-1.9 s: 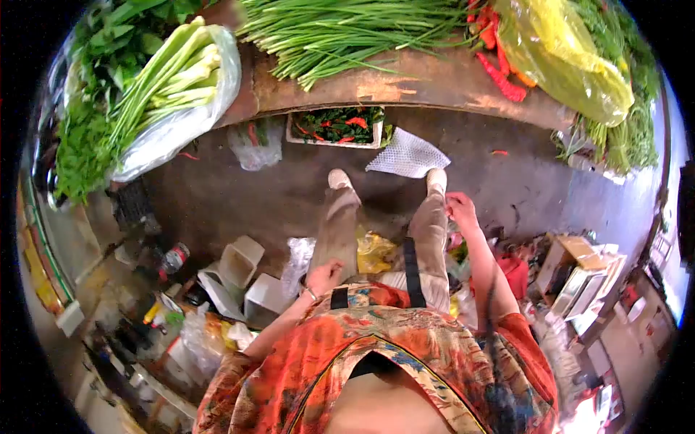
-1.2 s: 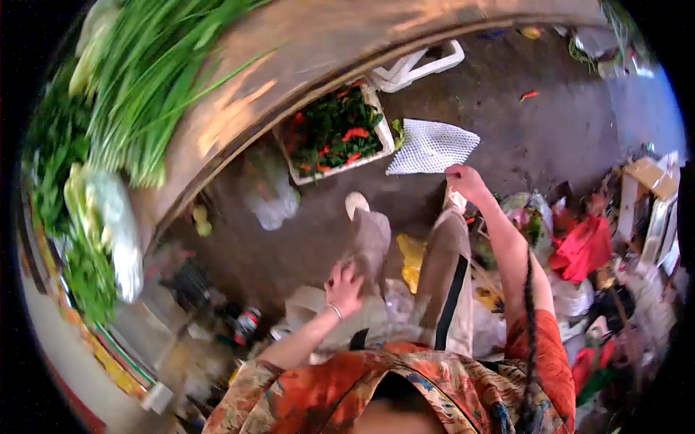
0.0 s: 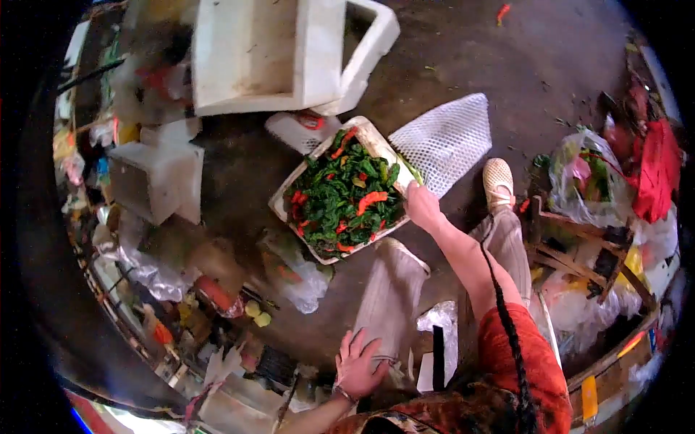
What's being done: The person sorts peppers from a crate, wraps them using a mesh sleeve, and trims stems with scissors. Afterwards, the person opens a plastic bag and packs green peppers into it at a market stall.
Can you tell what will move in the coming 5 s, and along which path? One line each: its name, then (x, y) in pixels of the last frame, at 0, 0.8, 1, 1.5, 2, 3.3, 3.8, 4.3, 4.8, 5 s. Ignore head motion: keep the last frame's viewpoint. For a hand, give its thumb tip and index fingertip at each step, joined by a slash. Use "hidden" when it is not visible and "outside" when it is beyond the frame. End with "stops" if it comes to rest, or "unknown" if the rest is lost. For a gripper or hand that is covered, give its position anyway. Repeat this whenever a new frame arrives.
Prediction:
white foam crate of peppers: (345, 192) (496, 87) (509, 89) (504, 84) stops
small wooden stool: (578, 252) (578, 252) (578, 252) (578, 252) (578, 252) (512, 329) (496, 312) (441, 278) (435, 243) (448, 226)
left hand: (382, 365)/(378, 345) (424, 345)/(417, 326) (437, 343)/(429, 324) (480, 332)/(476, 295) (466, 261)/(470, 222) (474, 206)/(477, 174) (495, 216)/(497, 185) (506, 216)/(498, 184) (490, 168)/(491, 140) (491, 152)/(495, 124)
right hand: (412, 201)/(416, 188) (567, 77)/(564, 71) (582, 97)/(585, 82) (601, 243)/(604, 226) (634, 233)/(645, 231) (511, 317)/(506, 320) (512, 297)/(504, 299) (511, 287)/(502, 291) (491, 237)/(487, 236) (508, 218)/(506, 215)

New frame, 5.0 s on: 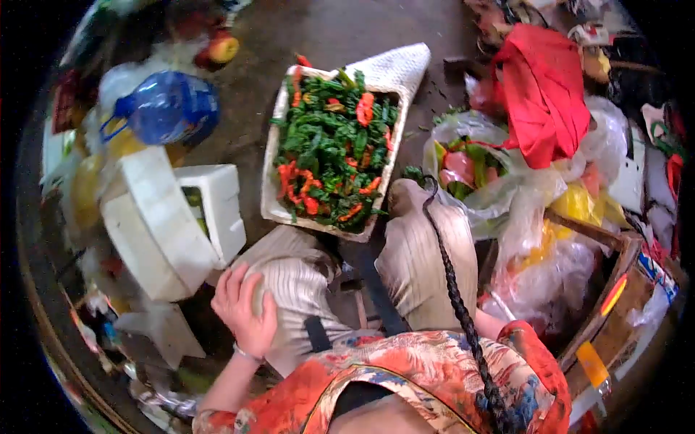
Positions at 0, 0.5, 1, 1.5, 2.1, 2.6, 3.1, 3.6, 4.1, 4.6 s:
small wooden stool: (353, 298) hidden hidden hidden (367, 300) stops
handful of dark green peppers: hidden hidden hidden hidden hidden hidden (329, 131) (301, 204) (283, 211) (121, 277)
left hand: (267, 297)/(258, 278) (305, 338)/(292, 324) (354, 361)/(352, 350) (356, 369)/(354, 361) (215, 237)/(215, 219) (192, 262)/(192, 245) (211, 250)/(212, 226) (266, 258)/(245, 211) (292, 261)/(225, 207) (124, 273)/(95, 293)
right hand: (412, 257)/(411, 253) (498, 328)/(503, 298) (454, 388)/(450, 381) (590, 343)/(596, 328) (312, 167)/(301, 163) (323, 122)/(336, 105) (311, 154)/(320, 149) (297, 224)/(293, 208) (284, 272)/(286, 205) (290, 244)/(278, 225)

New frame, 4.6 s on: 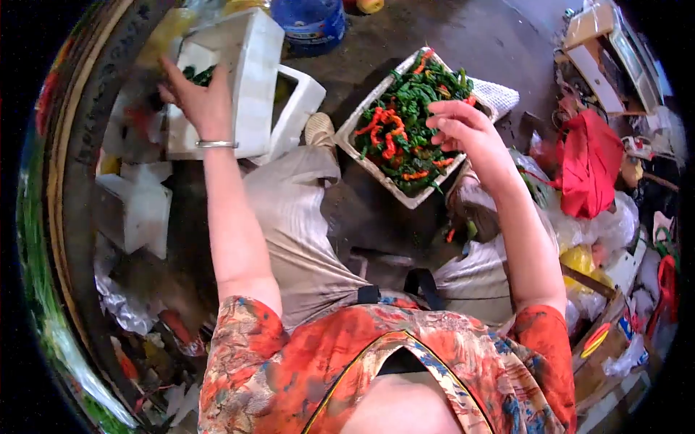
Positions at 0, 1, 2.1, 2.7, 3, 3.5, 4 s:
handful of dark green peppers: (198, 76) (214, 117) stops
small handful of green peppers: hidden hidden (430, 116) (246, 49) (230, 84) (213, 135) (213, 135)
left hand: (221, 64)/(168, 58) (357, 76)/(356, 50) (434, 131)/(429, 89) (277, 56)/(250, 35) (248, 70)/(201, 49) (341, 87)/(334, 52) (347, 96)/(345, 66)
right hand: (444, 120)/(432, 109) (433, 130)/(440, 117) (451, 121)/(432, 85) (450, 116)/(442, 101) (424, 130)/(419, 118) (400, 146)/(400, 126) (421, 100)/(411, 88)

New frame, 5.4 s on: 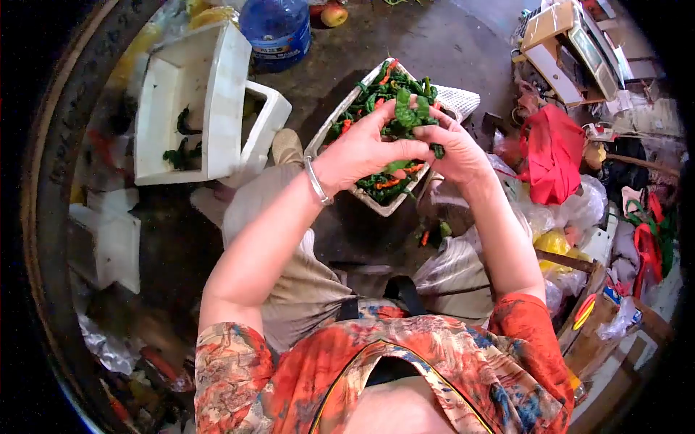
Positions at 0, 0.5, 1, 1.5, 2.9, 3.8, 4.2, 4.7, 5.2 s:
white foam mesh sleeve: (207, 202) (207, 202) (207, 202) (207, 202) (207, 202) (207, 202) (207, 202) (207, 202) (226, 200)
long green pepper: hidden hidden hidden hidden (359, 103) (343, 75) (331, 67) (178, 214) (184, 229)
handful of wrinkled green peppers: (410, 117) (378, 117) (231, 67) (179, 123) stops
left hand: (424, 145)/(426, 108) (410, 118)/(411, 99) (280, 66)/(264, 48) (278, 87)/(259, 53) (350, 102)/(363, 94) (364, 91)/(354, 88) (352, 79)/(346, 82) (185, 206)/(186, 205) (226, 213)/(226, 213)
right hand: (421, 125)/(414, 105) (453, 90)/(418, 83) (415, 129)/(407, 126) (400, 189)/(400, 183) (393, 175)/(391, 171) (393, 167)/(393, 159) (391, 164)/(392, 156) (398, 163)/(397, 150) (396, 167)/(398, 157)

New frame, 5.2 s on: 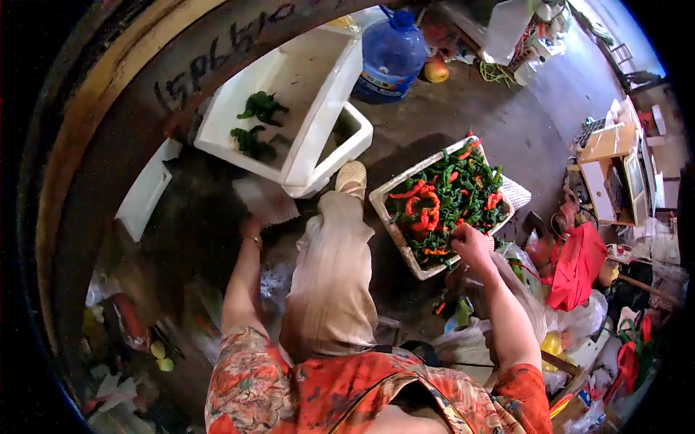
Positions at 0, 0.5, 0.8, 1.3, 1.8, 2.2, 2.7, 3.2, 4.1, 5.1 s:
white foam mesh sleeve: (266, 200) (271, 251) (297, 202) (466, 165) (481, 163) (483, 179) (489, 173) (463, 231) (487, 198) (485, 235)
long green pepper: (233, 217) (237, 240) (286, 211) (449, 132) (436, 126) (432, 147) (478, 148) (474, 190) (453, 202) (490, 214)
left hand: (263, 212)/(262, 212) (247, 246)/(245, 245) (316, 214)/(299, 202) (471, 143)/(457, 142) (460, 108)/(449, 120) (458, 120)/(447, 127) (500, 163)/(491, 111) (493, 195)/(502, 173) (441, 203)/(467, 179) (491, 248)/(496, 209)
right hand: (455, 242)/(458, 234) (452, 233)/(459, 214) (430, 247)/(434, 213) (496, 182)/(513, 155) (527, 165)/(511, 162) (533, 177)/(516, 174) (524, 201)/(516, 193) (508, 207)/(491, 181) (533, 209)/(539, 199) (507, 219)/(510, 214)

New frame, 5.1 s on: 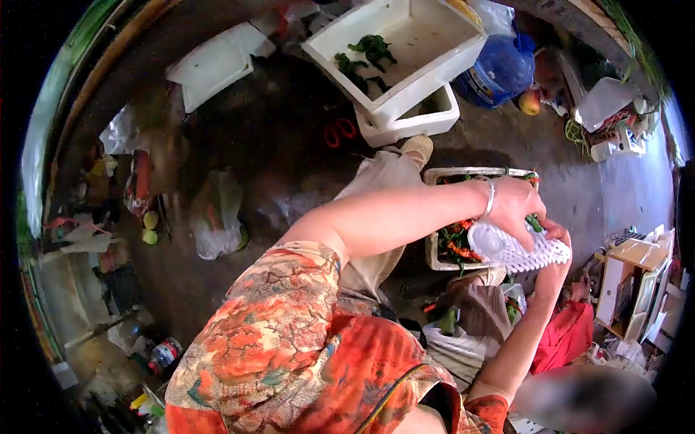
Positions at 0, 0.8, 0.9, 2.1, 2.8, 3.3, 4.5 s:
white foam mesh sleeve: (516, 247) (506, 245) (506, 256) (505, 271) (533, 213) (518, 273) (522, 262)
left hand: (524, 251)/(539, 224) (520, 214)/(522, 208) (525, 221)/(532, 213) (522, 229)/(532, 223) (550, 178)/(552, 172) (533, 237)/(543, 226) (540, 237)/(542, 225)
right hand: (543, 240)/(547, 236) (548, 262)/(566, 215) (532, 259)/(555, 217) (525, 248)/(533, 231) (543, 263)/(561, 235) (521, 252)/(540, 227) (541, 253)/(546, 235)

